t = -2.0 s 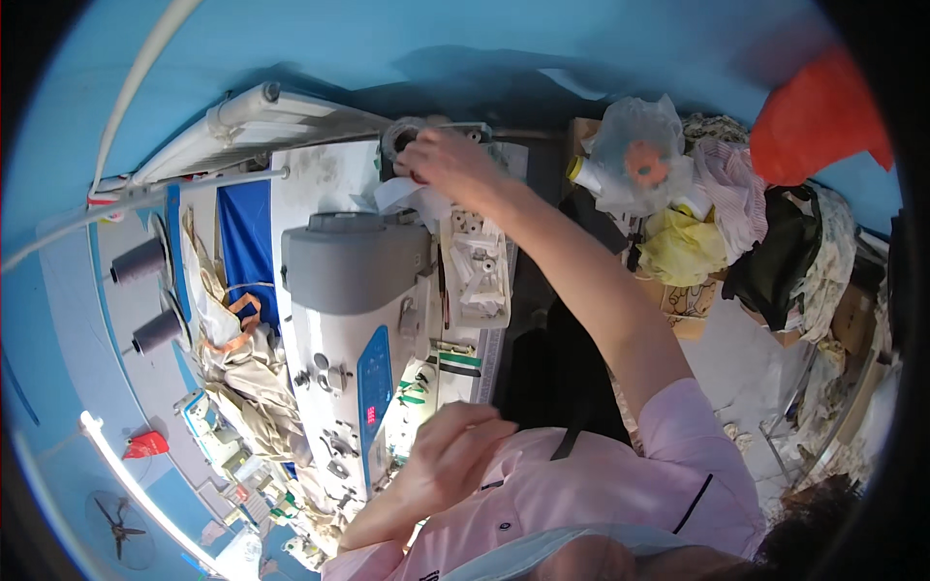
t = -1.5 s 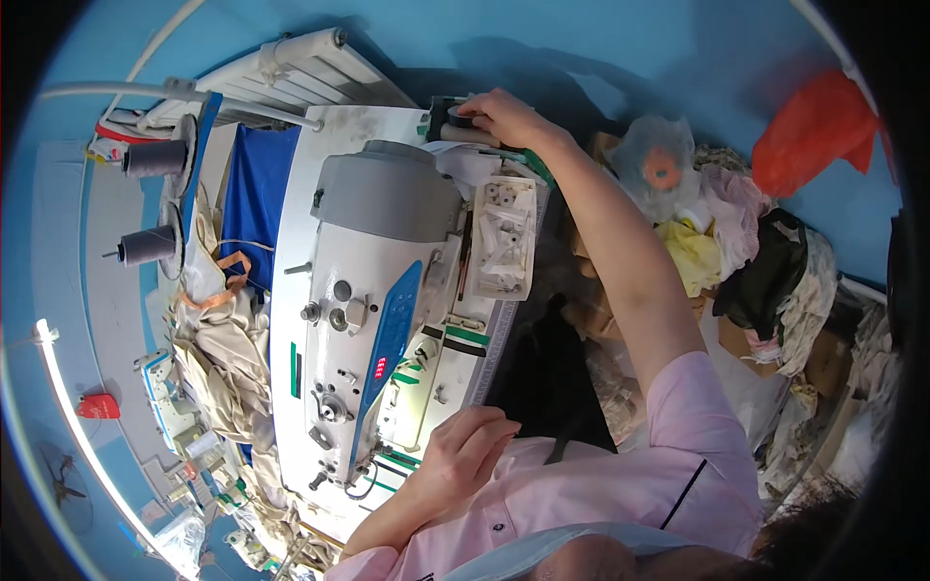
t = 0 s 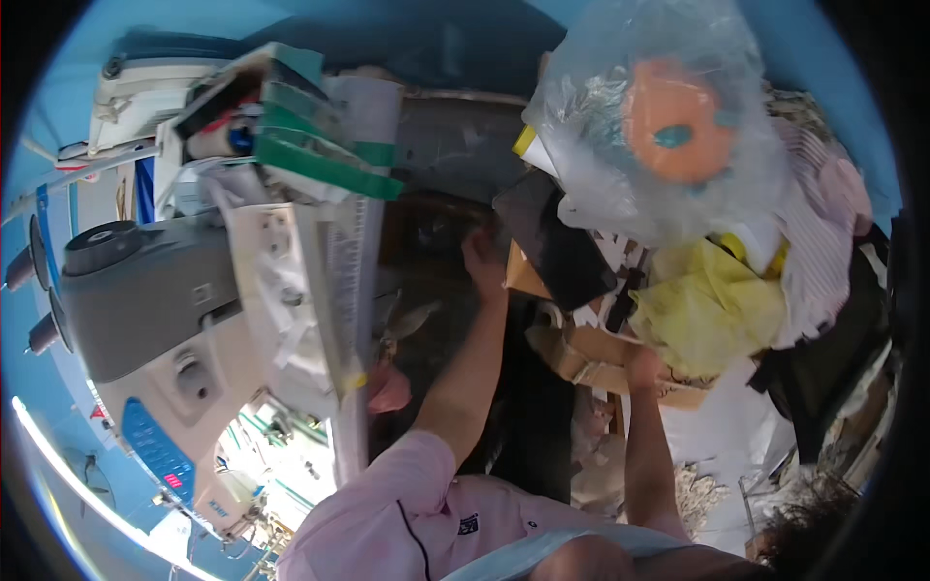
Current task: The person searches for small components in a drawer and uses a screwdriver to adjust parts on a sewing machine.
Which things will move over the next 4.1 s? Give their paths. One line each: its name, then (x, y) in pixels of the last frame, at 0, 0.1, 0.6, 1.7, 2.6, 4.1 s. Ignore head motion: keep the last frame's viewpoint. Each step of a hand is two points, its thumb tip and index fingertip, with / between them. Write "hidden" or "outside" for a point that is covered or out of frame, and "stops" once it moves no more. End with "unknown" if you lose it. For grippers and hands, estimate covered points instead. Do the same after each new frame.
small white paper piece: hidden hidden (435, 136) (444, 138) (466, 257) (192, 165)
left hand: (473, 242)/(471, 235) (462, 200)/(461, 195) (467, 176)/(460, 159) (457, 166)/(443, 152) (459, 259)/(466, 260) (195, 199)/(217, 178)
right hand: (624, 340)/(632, 328) (622, 347)/(632, 335) (624, 320)/(633, 309) (620, 349)/(629, 340) (628, 319)/(636, 307) (220, 183)/(198, 166)

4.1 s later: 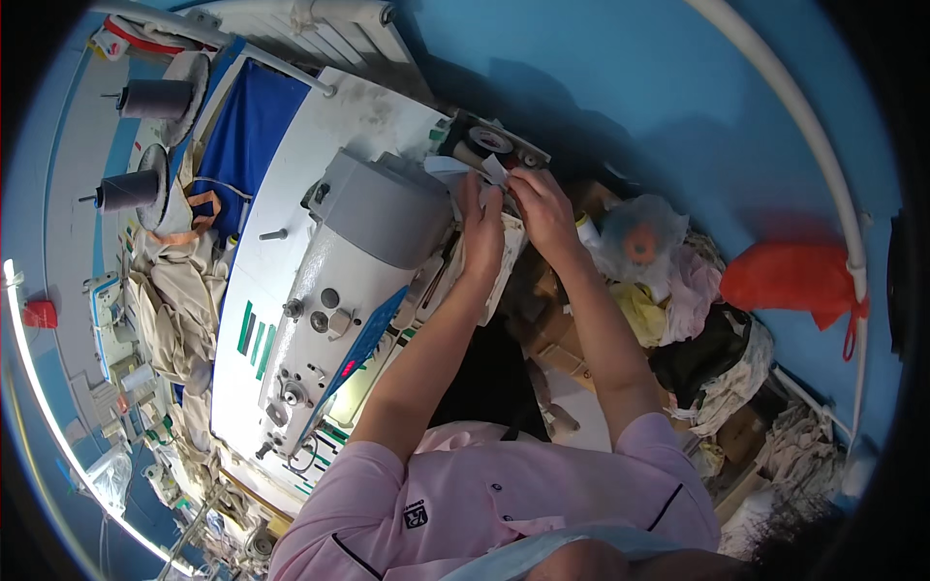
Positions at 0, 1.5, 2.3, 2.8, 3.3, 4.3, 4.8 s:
left hand: (494, 190)/(474, 174) (490, 164)/(490, 170) (508, 180)/(487, 161) (481, 402)/(483, 383) (390, 437)/(388, 425) (383, 421)/(376, 417) (383, 423)/(377, 418)
right hand: (520, 197)/(514, 182) (504, 203)/(494, 184) (522, 211)/(513, 195) (561, 315)/(555, 309) (473, 372)/(470, 372) (466, 429)/(459, 430) (468, 421)/(460, 425)

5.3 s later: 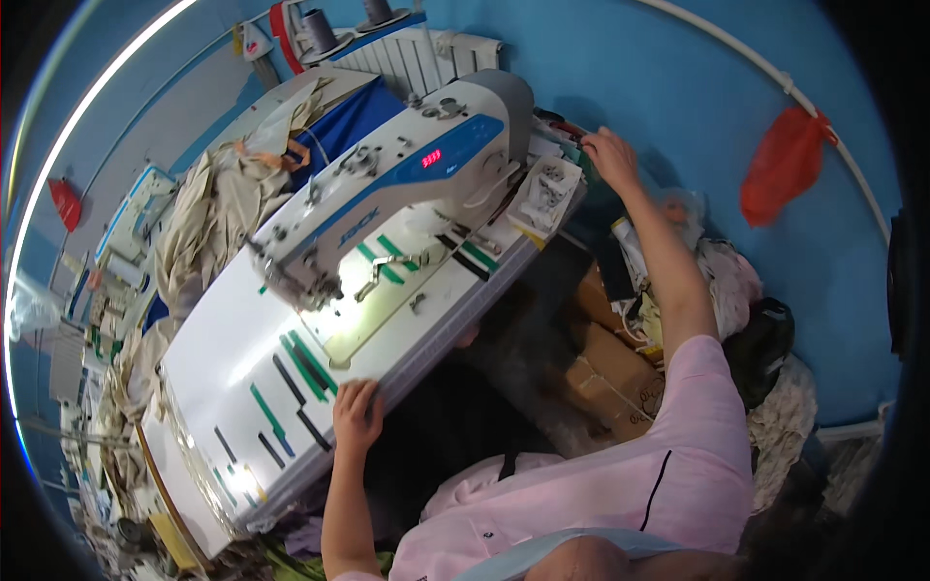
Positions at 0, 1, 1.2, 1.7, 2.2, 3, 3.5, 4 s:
beige cylindrical tube: hidden (554, 130) (560, 131) (571, 115) (383, 317) outside outside outside
left hand: (376, 397)/(375, 384) (375, 409)/(373, 395) (374, 409)/(373, 395) (375, 408)/(373, 393) (388, 403)/(367, 378) outside outside outside
right hand: (586, 147)/(586, 143) (574, 148)/(569, 133) (572, 141)/(571, 128) (593, 123)/(597, 111) (548, 264)/(544, 253) (273, 472)/(258, 461) (274, 458)/(267, 455) (275, 456)/(270, 455)

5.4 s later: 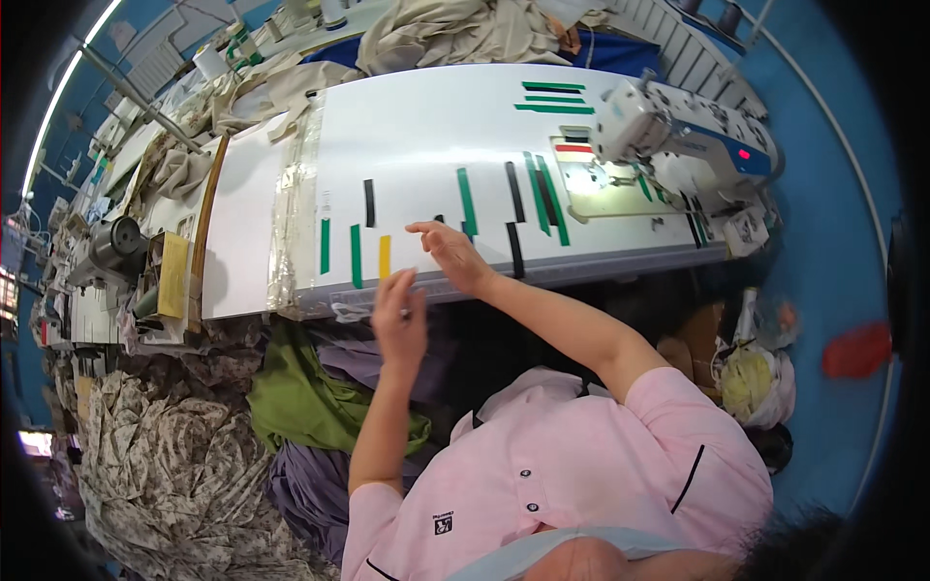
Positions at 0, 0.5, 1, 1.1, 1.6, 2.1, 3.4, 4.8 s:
metal presser foot: (657, 222) (657, 222) (657, 222) (657, 222) (657, 222) (657, 222) (616, 278) (604, 282)
wide metal presser foot: (405, 312) (528, 302) (623, 292) (625, 290) hidden hidden hidden (579, 287)
left hand: (420, 291)/(413, 270) (599, 260)/(596, 261) (608, 274)/(617, 284) (604, 275)/(615, 284) (622, 308)/(619, 311) (613, 297)/(615, 305) (601, 292)/(598, 278) (571, 287)/(568, 280)
right hand: (424, 246)/(411, 233) (653, 251)/(616, 238) (636, 280)/(627, 281) (636, 279)/(628, 281) (630, 294)/(622, 300) (670, 258)/(663, 258) (612, 279)/(605, 274) (606, 278)/(594, 257)

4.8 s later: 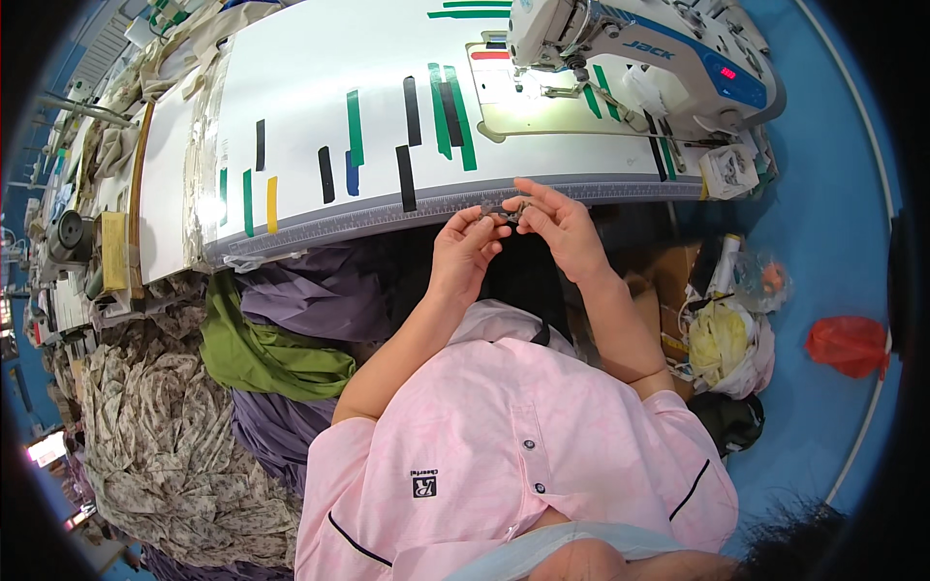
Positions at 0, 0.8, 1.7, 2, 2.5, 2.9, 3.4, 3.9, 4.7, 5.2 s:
metal presser foot: (516, 215) (512, 214) (519, 208) (527, 209) (547, 198) (556, 200) (546, 209) (543, 210) (552, 190) (545, 162)
wide metal presser foot: (497, 218) (498, 209) (511, 216) (514, 212) (523, 204) (527, 209) (529, 210) (530, 217) (525, 201) (453, 130)
left hand: (485, 218)/(484, 210) (493, 220)/(490, 212) (510, 222)/(510, 214) unknown
right hand: (526, 210)/(515, 183) (526, 210)/(512, 174) (535, 206)/(525, 190) (540, 201)/(535, 195) (549, 187)/(542, 182) (564, 194)/(546, 168) (552, 198)/(531, 170) (548, 201)/(526, 172) (556, 184)/(541, 160) (559, 157)/(556, 135)

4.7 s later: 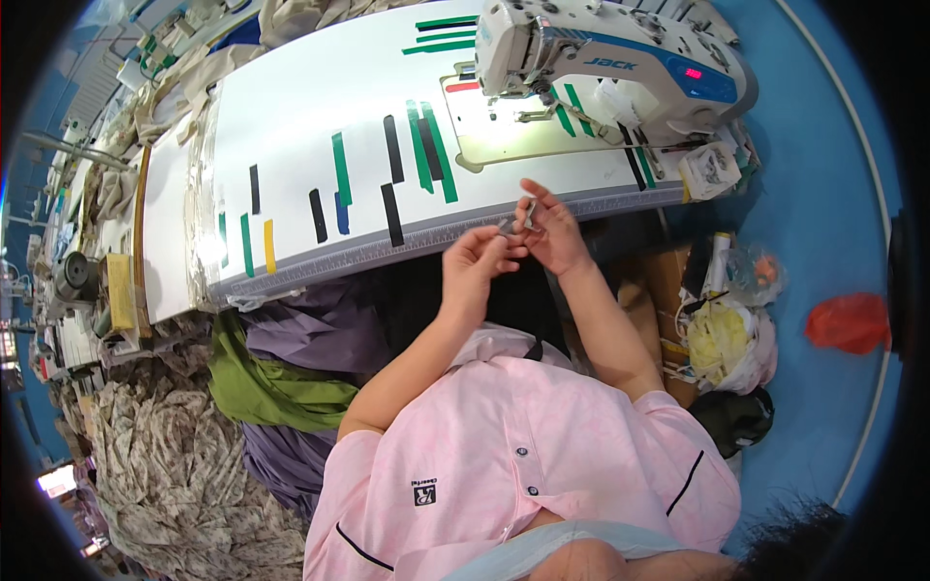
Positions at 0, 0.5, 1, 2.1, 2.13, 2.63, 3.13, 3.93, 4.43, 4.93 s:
metal presser foot: (530, 214) (522, 187) (528, 188) (564, 184) (566, 186) (592, 245) (529, 149) (541, 156) stops
wide metal presser foot: (506, 227) (432, 165) stops
long black screwdriver: hidden hidden hidden hidden hidden hidden hidden (707, 303) (593, 303) (409, 187)
left hand: (498, 234)/(502, 227) (443, 171)/(438, 154) (521, 193)/(528, 191) (558, 189)/(565, 183) (558, 190)/(566, 184) (582, 249)/(584, 246) (512, 151)/(516, 145) (484, 196)/(484, 169) (371, 178)/(373, 158) (387, 224)/(381, 227)
right hand: (534, 207)/(518, 185) (535, 180)/(532, 158) (537, 189)/(532, 166) (652, 240)/(648, 226) (652, 241)/(648, 226) (598, 244)/(598, 238) (626, 267)/(626, 266) (694, 300)/(701, 310) (569, 322)/(575, 298) (432, 173)/(423, 185)

